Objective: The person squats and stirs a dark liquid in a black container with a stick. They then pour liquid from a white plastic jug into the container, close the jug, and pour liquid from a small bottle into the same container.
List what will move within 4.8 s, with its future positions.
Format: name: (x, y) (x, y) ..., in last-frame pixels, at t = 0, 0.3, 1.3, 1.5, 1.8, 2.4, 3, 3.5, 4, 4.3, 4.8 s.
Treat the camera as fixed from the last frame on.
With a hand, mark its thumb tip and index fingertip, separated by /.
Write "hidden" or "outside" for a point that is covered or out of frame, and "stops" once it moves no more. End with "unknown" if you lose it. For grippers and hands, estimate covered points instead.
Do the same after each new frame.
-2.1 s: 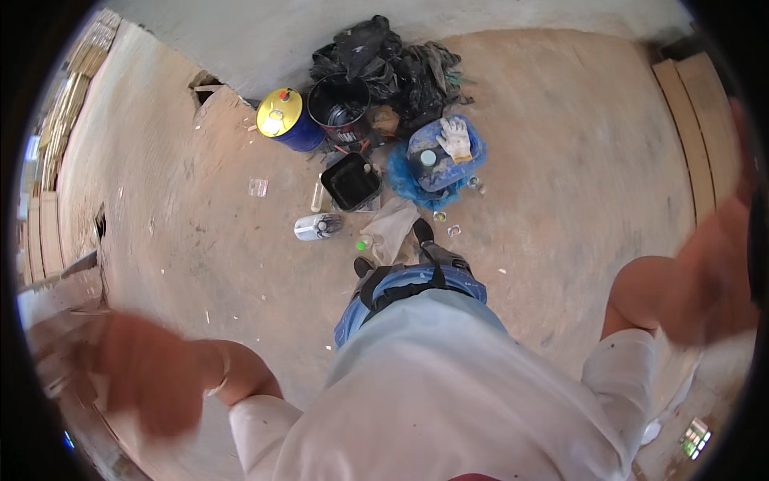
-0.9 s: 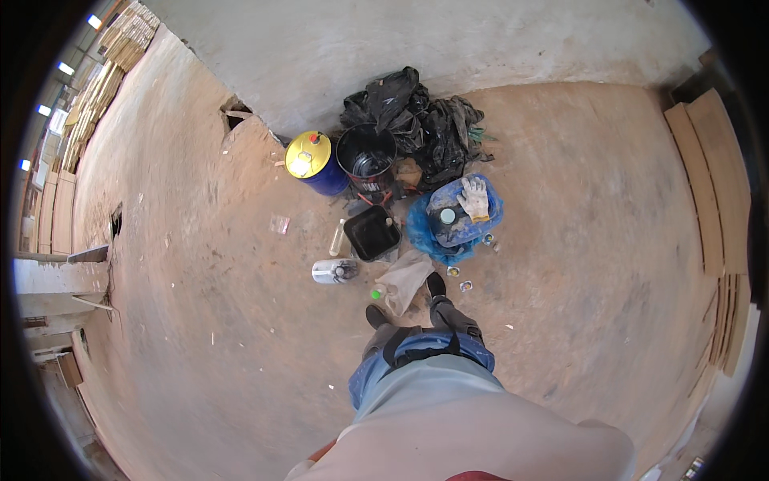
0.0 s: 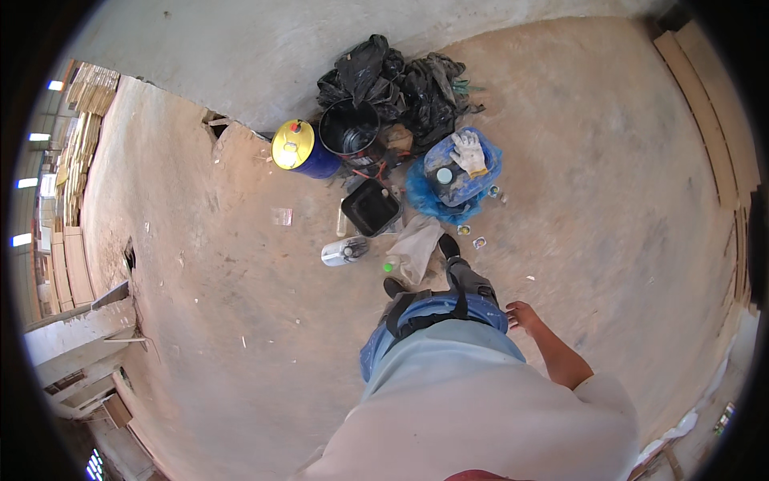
left hand: (371, 364)/(374, 362) (370, 366)/(373, 365) (379, 370)/(379, 370) (380, 358)/(381, 358) (377, 315)/(381, 311) (400, 358)/(406, 370) (400, 364)/(400, 372) (394, 308)/(398, 312) (360, 248)/(372, 246) (357, 235)/(370, 234) (363, 240)/(367, 236)
right hand: (510, 311)/(505, 307) (498, 318)/(492, 316) (520, 330)/(514, 338) (511, 372)/(501, 383) (520, 366)/(512, 377) (538, 351)/(535, 361) (497, 295)/(497, 297) (472, 287)/(472, 287) (472, 307)/(474, 300) (448, 327)/(452, 321) (425, 331)/(428, 325)

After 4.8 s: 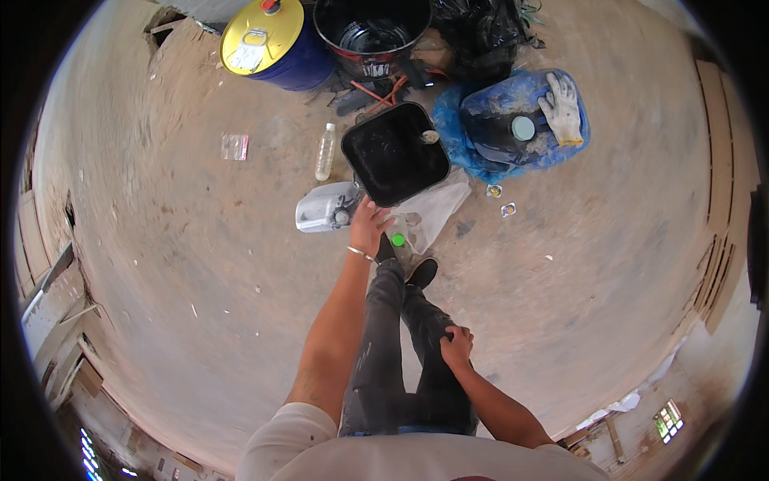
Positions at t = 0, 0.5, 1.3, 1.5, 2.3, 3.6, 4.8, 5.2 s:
square paint-stained bucket with black interior: (395, 154) (394, 153) (402, 162) (398, 156) (421, 179) (443, 179) (457, 174) (453, 175)
wide black-coated scraper with handle: (425, 138) (425, 137) (425, 145) (422, 154) (437, 169) (457, 162) (448, 163) (460, 162)
left hand: (370, 201)/(376, 193) (387, 206)/(377, 191) (394, 199)/(380, 185) (393, 194)/(380, 183) (414, 214)/(397, 198) (413, 212)/(397, 197) (412, 200)/(403, 184) (408, 200)/(398, 182)
right hand: (446, 334)/(450, 324) (436, 139)/(447, 123) (429, 130)/(435, 129) (439, 136)/(446, 132) (440, 159)/(447, 159) (459, 164)/(465, 160) (441, 171)/(449, 169) (453, 171)/(458, 169)

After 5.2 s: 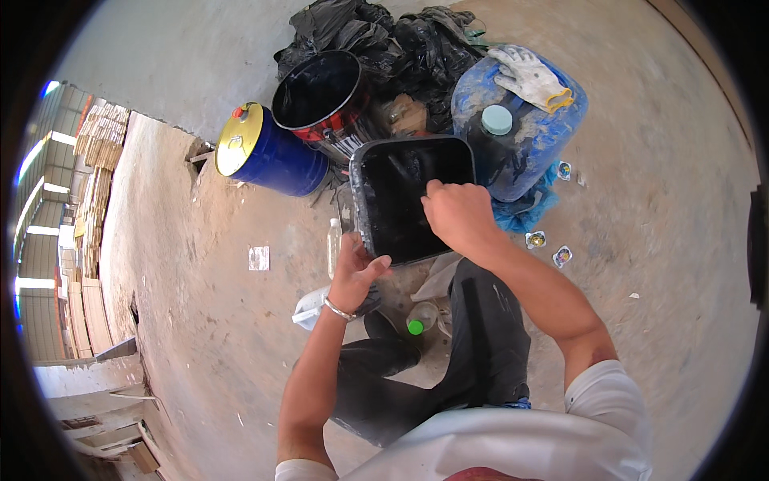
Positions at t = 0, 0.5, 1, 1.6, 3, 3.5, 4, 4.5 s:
wide black-coated scraper with handle: (425, 186) hidden hidden (423, 180) (402, 227) hidden hidden hidden
right hand: (425, 204)/(434, 200) (435, 214)/(437, 199) (415, 220)/(416, 207) (432, 211)/(434, 202) (417, 246)/(420, 238) (418, 229)/(421, 222) stops

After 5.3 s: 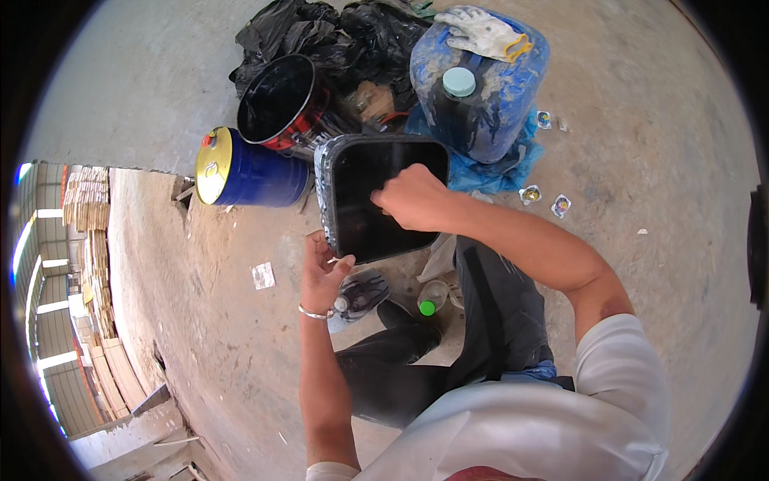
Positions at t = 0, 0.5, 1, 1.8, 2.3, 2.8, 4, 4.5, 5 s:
square paint-stained bucket with black interior: (379, 197) (337, 192) (324, 193) (201, 150) (218, 85) (205, 89) (285, 189) (302, 197) (277, 193)
wide black-coated scraper with handle: hidden hidden hidden (421, 181) (430, 201) (425, 199) (348, 196) (324, 200) (314, 185)
left hand: (352, 259)/(333, 235) (328, 256)/(305, 241) (321, 256)/(297, 243) (243, 201)/(212, 200) (242, 138)/(224, 128) (239, 133)/(213, 132) (313, 256)/(285, 246) (312, 263)/(286, 250) (292, 261)/(267, 251)
right hand: (393, 207)/(393, 203) (359, 219)/(360, 215) (360, 190)/(364, 189) (465, 199)/(462, 197) (468, 223)/(462, 225) (466, 220)/(460, 221) (395, 215)/(388, 195) (344, 206)/(336, 194) (358, 188)/(351, 173)

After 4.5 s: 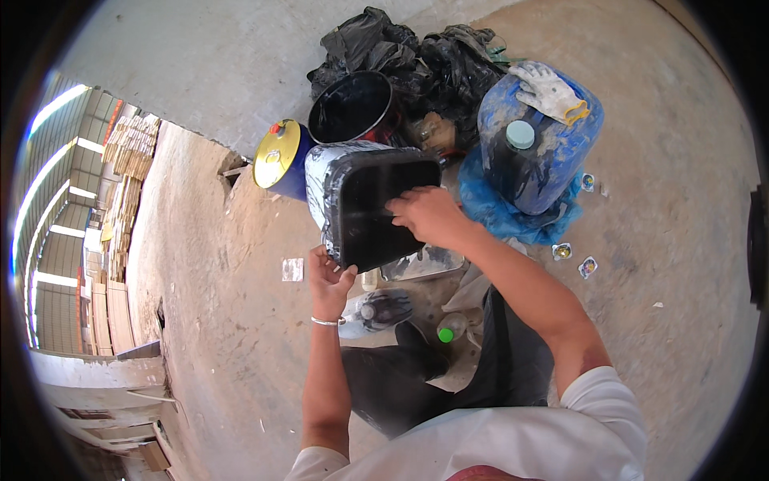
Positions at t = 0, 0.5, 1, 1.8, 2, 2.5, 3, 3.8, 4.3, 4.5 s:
square paint-stained bucket with black interior: (369, 204) (345, 196) (276, 100) (318, 80) (345, 98) (317, 120) (400, 221) (398, 232) stops
wide black-coated scraper with handle: (382, 213) (381, 196) (473, 213) (462, 243) (461, 244) (477, 224) (489, 191) (420, 216) stops
left hand: (355, 267)/(334, 248) (337, 260)/(316, 245) (311, 150)/(283, 140) (329, 141)/(318, 125) (343, 163)/(340, 147) (317, 174)/(293, 173) (365, 268)/(365, 267) (369, 276)/(377, 281) (331, 322)/(328, 314) (353, 322)/(349, 310)
right hand: (398, 223)/(393, 210) (418, 209)/(415, 195) (507, 257)/(507, 246) (491, 274)/(489, 268) (489, 274)/(487, 269) (519, 263)/(511, 256) (541, 243)/(531, 229) (422, 199)/(426, 191) (410, 255)/(401, 250) (416, 324)/(411, 319)

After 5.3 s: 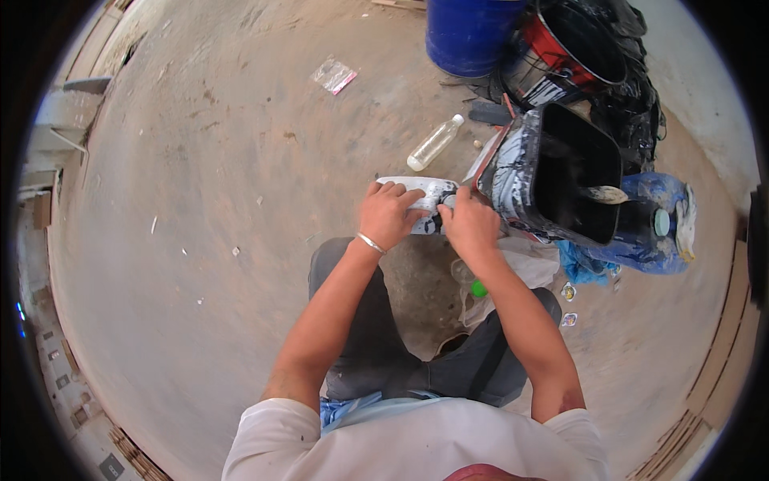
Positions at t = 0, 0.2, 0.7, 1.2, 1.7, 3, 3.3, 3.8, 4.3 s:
right hand: (442, 208)/(461, 199) (447, 211)/(463, 200) (453, 212)/(466, 201) (454, 208)/(465, 195) (456, 214)/(468, 190) (448, 215)/(461, 189) (474, 228)/(467, 219) (476, 256)/(470, 255) (475, 252)/(466, 260)

